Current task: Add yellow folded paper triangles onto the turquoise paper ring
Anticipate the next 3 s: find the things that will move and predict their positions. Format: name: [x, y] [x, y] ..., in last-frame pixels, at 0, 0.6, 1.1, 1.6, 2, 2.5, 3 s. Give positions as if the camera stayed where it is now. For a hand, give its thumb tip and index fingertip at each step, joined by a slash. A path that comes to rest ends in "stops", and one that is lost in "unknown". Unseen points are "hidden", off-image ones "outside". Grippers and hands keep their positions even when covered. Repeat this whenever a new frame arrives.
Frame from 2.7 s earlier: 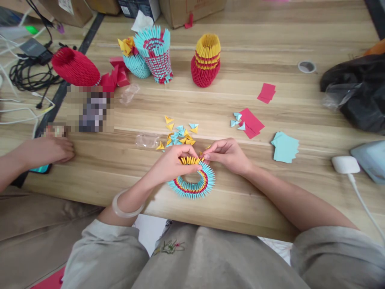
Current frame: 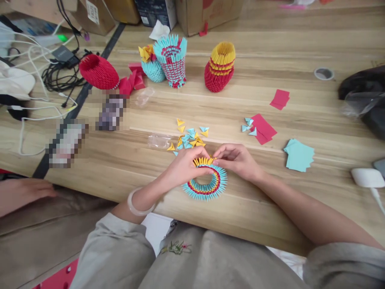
turquoise paper ring with red and yellow bands: [205, 179] [205, 170] [208, 179] [208, 183] [205, 187] [205, 179] [206, 175]
yellow folded paper triangle: [221, 151] [221, 151] [221, 151] [221, 151] [219, 151] [226, 144] [223, 149]
left hand: [214, 171]/[208, 164] [212, 157]/[210, 152] [216, 160]/[210, 165] [219, 169]/[210, 169] [217, 173]/[210, 174] [215, 169]/[210, 164] [214, 169]/[210, 160]
right hand: [212, 165]/[214, 159] [210, 165]/[209, 151] [208, 171]/[211, 163] [226, 153]/[221, 150] [217, 153]/[214, 151] [221, 147]/[223, 146] [222, 151]/[222, 144]

